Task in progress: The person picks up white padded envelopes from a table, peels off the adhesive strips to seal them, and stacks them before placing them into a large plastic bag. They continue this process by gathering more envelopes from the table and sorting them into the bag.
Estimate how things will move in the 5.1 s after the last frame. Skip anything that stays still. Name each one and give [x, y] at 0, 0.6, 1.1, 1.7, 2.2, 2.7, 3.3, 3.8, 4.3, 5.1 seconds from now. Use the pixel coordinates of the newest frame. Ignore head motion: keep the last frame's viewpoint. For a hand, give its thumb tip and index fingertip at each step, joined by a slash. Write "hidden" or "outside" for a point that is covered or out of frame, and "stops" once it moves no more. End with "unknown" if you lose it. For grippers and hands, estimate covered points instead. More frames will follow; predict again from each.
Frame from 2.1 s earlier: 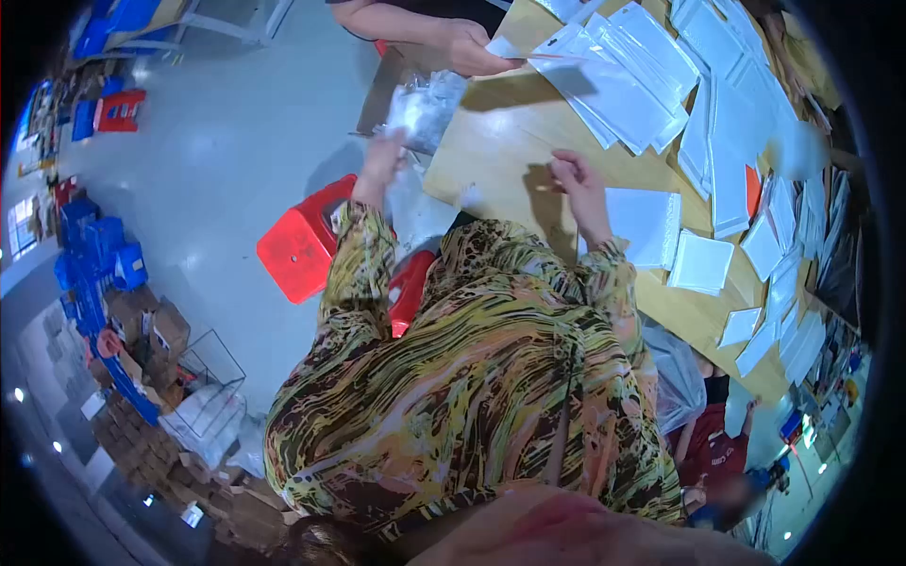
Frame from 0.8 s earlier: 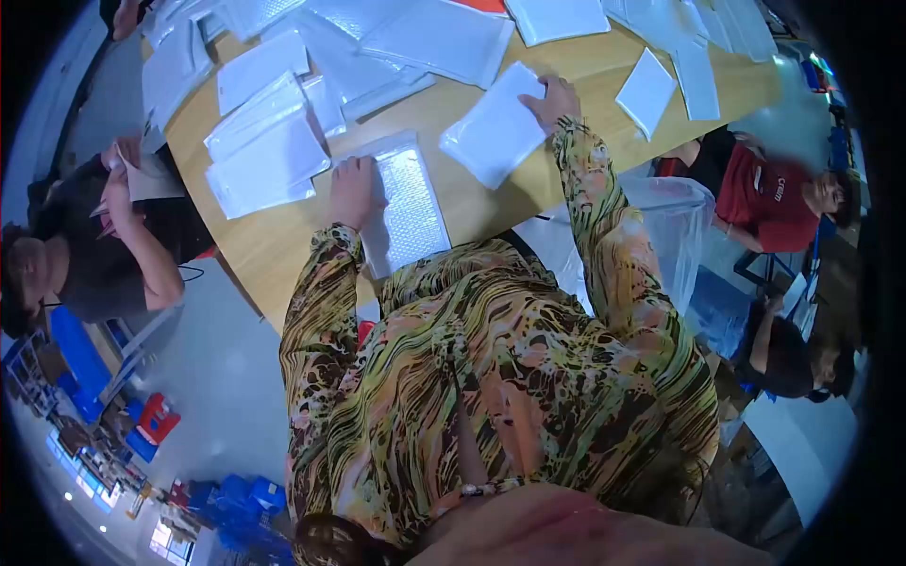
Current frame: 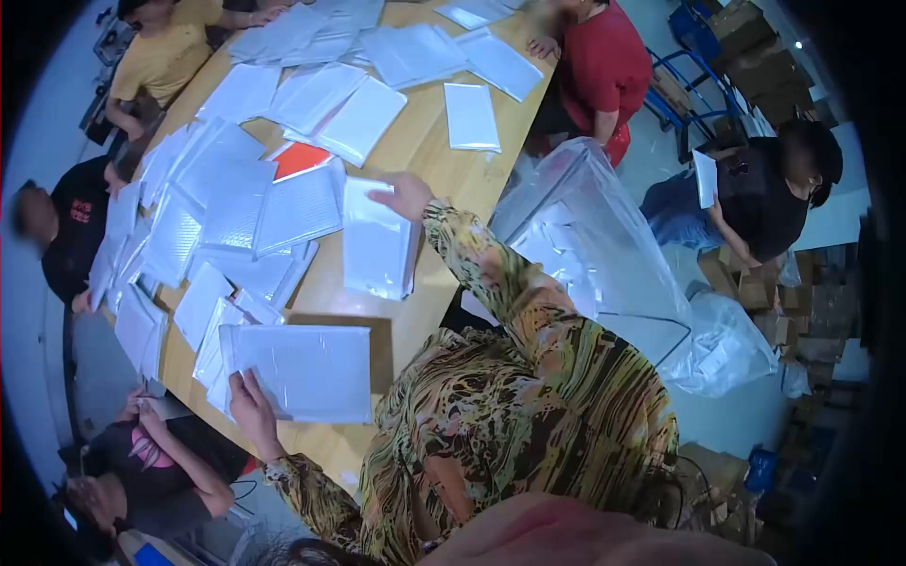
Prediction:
white bubble mailer: [300, 374] [368, 374] [328, 354] [369, 380] [358, 348] [367, 361] [345, 323] [367, 317] [382, 325] [658, 178]
flat white plastic pouch: [379, 238] [266, 286] [229, 313] hidden hidden hidden hidden hidden hidden hidden
left hand: [247, 371]/[246, 376] [313, 349]/[293, 351] [294, 330]/[279, 342] [310, 342]/[300, 353] [273, 320]/[290, 315] [282, 324]/[297, 328] [265, 310]/[284, 306] [288, 323]/[288, 307] [313, 302]/[301, 309] [346, 305]/[350, 301]
right hand: [371, 188]/[377, 179] [233, 195]/[235, 178] [204, 283]/[211, 257] [299, 349]/[306, 333] [292, 326]/[304, 308] [262, 315]/[268, 297] [334, 246]/[327, 229] [364, 245]/[352, 261] [339, 268]/[343, 236] [679, 225]/[662, 227]

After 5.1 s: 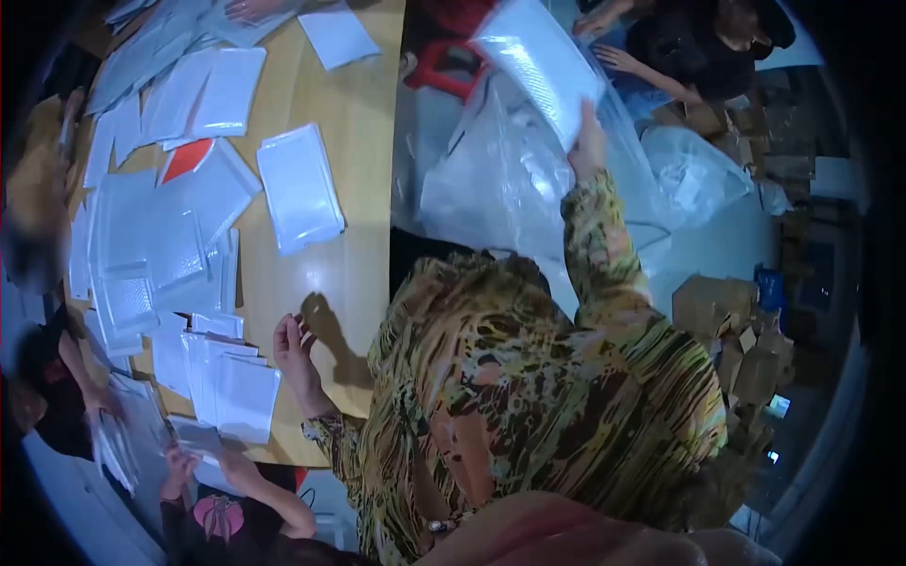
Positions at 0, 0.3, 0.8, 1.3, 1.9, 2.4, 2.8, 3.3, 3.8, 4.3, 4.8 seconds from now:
white bubble mailer: [541, 64] [557, 163] hidden hidden hidden hidden hidden hidden hidden hidden hidden
white bubble mailer: [173, 243] [173, 243] [173, 243] [173, 243] [231, 329] [223, 315] [208, 414] [265, 489] [236, 498] [231, 473] [255, 381]
flat white plastic pouch: [299, 187] [299, 187] [299, 187] [300, 255] [334, 243] [255, 246] [116, 186] [82, 380] [121, 565] hidden hidden
left hand: [289, 322]/[291, 316] [296, 305]/[294, 300] [335, 311]/[295, 302] [218, 306]/[196, 295] [259, 316]/[259, 341] [230, 320]/[222, 329] [202, 367]/[198, 373] [248, 367]/[243, 397] [222, 365]/[211, 390] [220, 394]/[200, 416] [207, 395]/[223, 371]
right hand: [581, 102]/[563, 110] [535, 185]/[533, 190] [335, 178]/[332, 155] [349, 189]/[345, 145] [383, 158]/[388, 147] [349, 103]/[357, 110] outside [72, 152]/[84, 150] [125, 284]/[134, 267] [200, 350]/[200, 353] [188, 322]/[187, 307]

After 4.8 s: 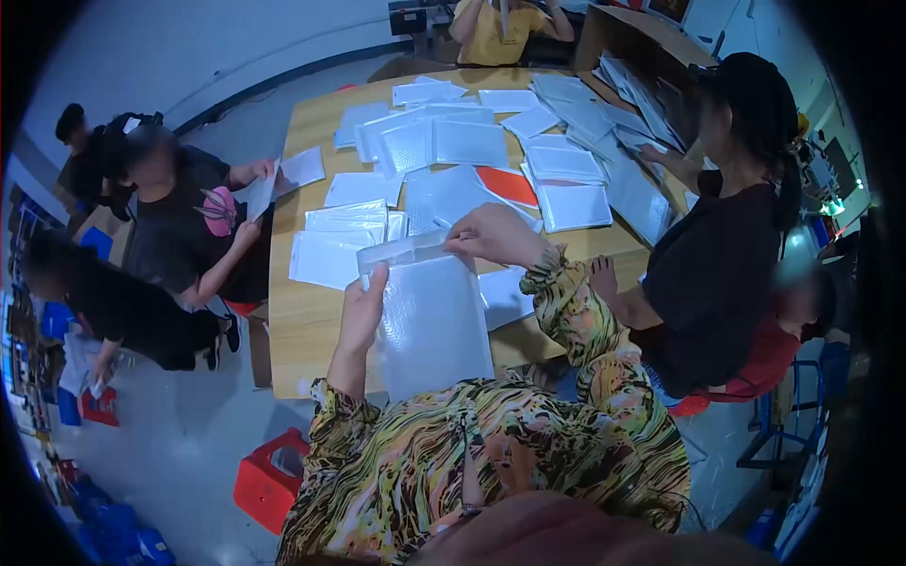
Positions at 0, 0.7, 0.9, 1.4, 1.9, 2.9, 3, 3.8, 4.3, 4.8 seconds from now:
white bubble mailer: [429, 318] [401, 318] [398, 313] [420, 322] [444, 319] [377, 338] stops
white bubble mailer: hidden hidden hidden hidden hidden [431, 239] [425, 238] [443, 341] [446, 349] [482, 337]
flat white plastic pouch: [504, 296] [504, 296] [504, 296] [504, 296] [504, 296] [525, 341] [520, 345] [520, 343] [544, 285] [529, 298]
left hand: [375, 264]/[391, 275] [362, 270]/[370, 281] [350, 266]/[362, 267] [380, 269]/[385, 260] [413, 263]/[412, 269] [442, 287]/[445, 270] [450, 277]/[456, 259] [448, 361]/[448, 344] [461, 321]/[460, 319] [495, 318]/[502, 313]
right hand: [439, 252]/[442, 246] [518, 176]/[506, 197] [486, 218]/[480, 219] [459, 268]/[451, 247] [498, 279]/[491, 287] [541, 339]/[575, 315] [539, 343]/[574, 319] [547, 345]/[554, 346] [590, 302]/[595, 299] [544, 294]/[541, 284]

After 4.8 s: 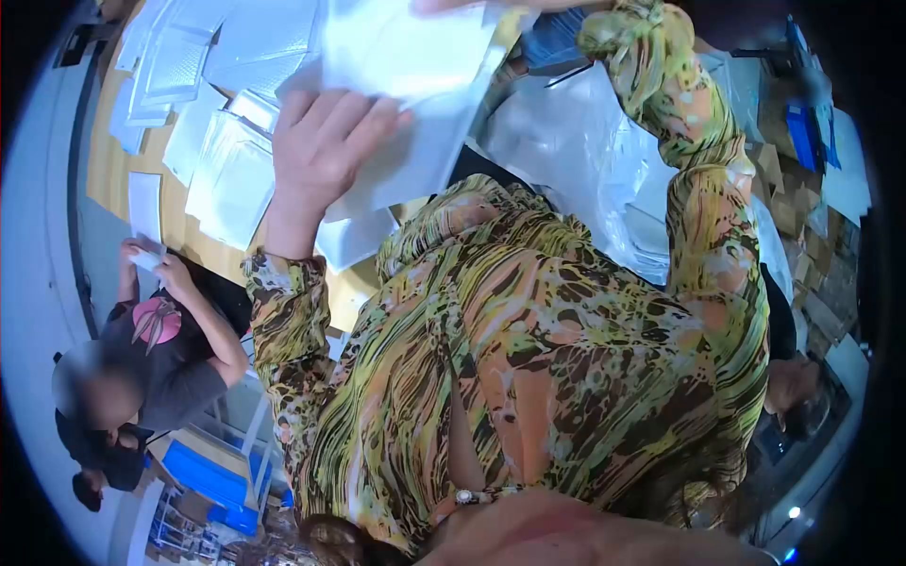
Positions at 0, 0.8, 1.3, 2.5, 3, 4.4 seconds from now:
white bubble mailer: [401, 156] [323, 153] [298, 158] [244, 205] [295, 228] [283, 307]
white bubble mailer: [157, 76] [157, 76] [157, 76] [157, 76] [157, 76] [210, 68]
flat white plastic pouch: [122, 168] [122, 168] [122, 168] [122, 168] [122, 168] [408, 71]
white adhesive backing strip: hidden hidden outside [192, 47] [235, 160] [471, 11]
left hand: [394, 110]/[393, 101] [244, 127]/[268, 121] [206, 169]/[224, 153] [188, 189]/[183, 205] [250, 193]/[237, 189] [252, 79]/[251, 70]
right hand: [419, 29]/[404, 19] [220, 103]/[232, 88] outside [188, 92]/[196, 65] [248, 191]/[205, 188] [446, 19]/[458, 19]

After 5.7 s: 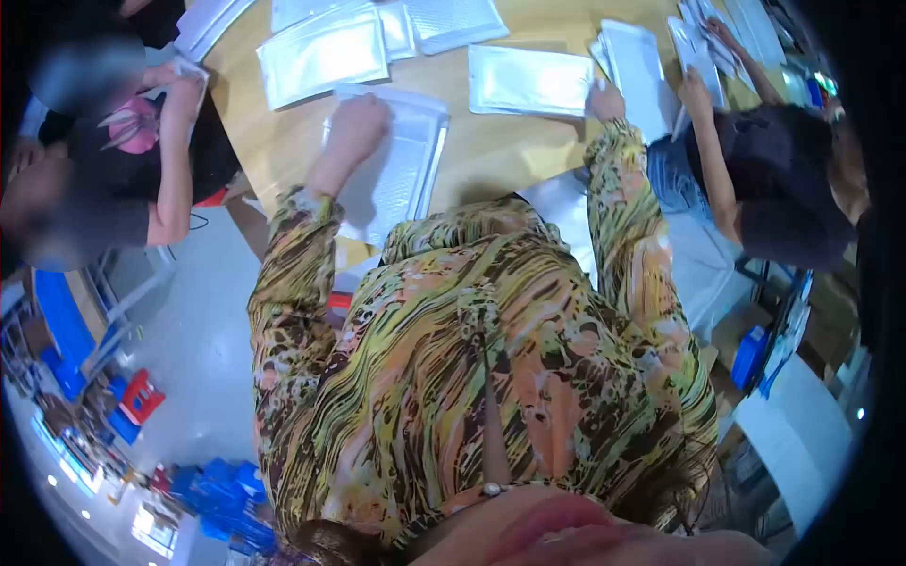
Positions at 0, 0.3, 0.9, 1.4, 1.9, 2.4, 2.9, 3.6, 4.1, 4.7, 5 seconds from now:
white bubble mailer: [389, 163] [352, 163] [324, 223] [379, 253] [401, 250] [421, 217] [425, 211] [318, 169] [376, 226] stops
flat white plastic pouch: [531, 82] [519, 74] [432, 55] [391, 59] hidden hidden hidden hidden hidden hidden hidden
white bubble mailer: [456, 21] [456, 21] [456, 21] [456, 21] [456, 21] [456, 21] [456, 21] [456, 21] [456, 21] [437, 44] [451, 114]
flat white plastic pouch: hidden [515, 113] [515, 113] [515, 113] [515, 113] [515, 113] [515, 113] [515, 113] [515, 113] [524, 152] [597, 134]
left hand: [384, 127]/[380, 122] [354, 126]/[340, 112] [389, 144]/[374, 140] [465, 141]/[453, 135] [399, 117]/[400, 109] [389, 93]/[401, 99] [368, 108]/[380, 91] [285, 122]/[259, 123] [378, 142]/[363, 123] [434, 119]/[431, 112] [423, 136]/[400, 119]
right hand: [596, 86]/[605, 90] [569, 57]/[578, 59] outside [460, 91]/[430, 61] [417, 109]/[421, 108] outside [516, 85]/[504, 58] [542, 79]/[553, 61] [544, 143]/[582, 136] [570, 180]/[577, 174] [633, 173]/[637, 163]

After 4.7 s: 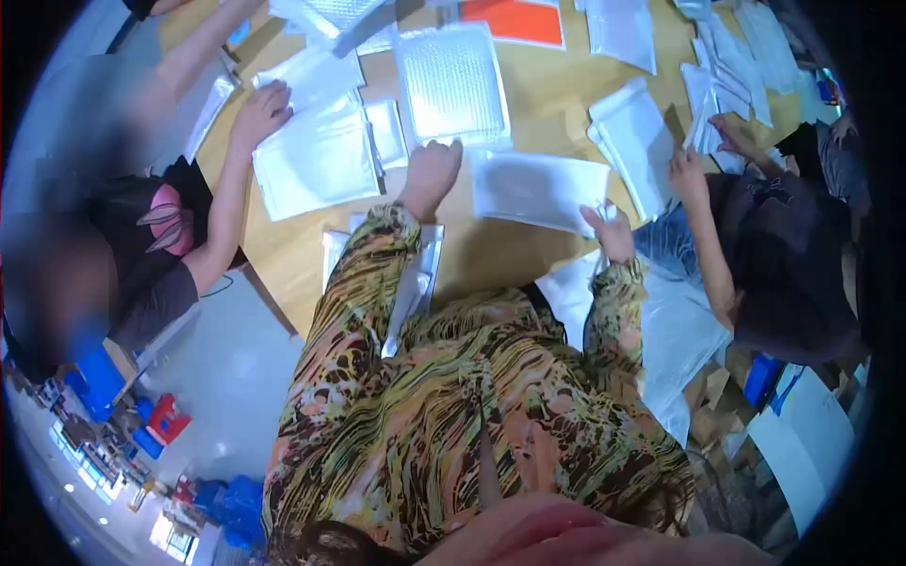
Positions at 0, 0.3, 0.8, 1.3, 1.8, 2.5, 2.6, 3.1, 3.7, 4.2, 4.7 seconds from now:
white bubble mailer: [453, 85] [464, 161] [486, 205] [432, 317] [480, 330] [433, 291] [426, 296] [434, 280] [419, 285] [368, 282] [405, 298]
flat white plastic pouch: [541, 191] [605, 212] [507, 128] [557, 96] hidden hidden hidden hidden hidden hidden hidden
white adhesive backing strip: hidden hidden hidden hidden hidden [505, 104] [574, 93] [545, 139] [491, 165] [484, 162] hidden
left hand: [455, 158]/[451, 152] [445, 176]/[422, 161] [474, 160]/[479, 139] [470, 190]/[464, 190] [511, 212]/[505, 185] [424, 167]/[427, 178] [405, 172]/[414, 175] [381, 189]/[394, 187] [419, 202]/[383, 201] [362, 235]/[351, 217] [388, 173]/[377, 158]
right hand: [586, 211]/[592, 203] [644, 206]/[648, 193] [642, 126]/[639, 118] [654, 71]/[636, 50] [544, 191]/[518, 186] [491, 96]/[494, 75] [618, 46]/[594, 45] [510, 149]/[497, 140] [458, 189]/[468, 157] [470, 180]/[477, 177] [407, 154]/[419, 148]

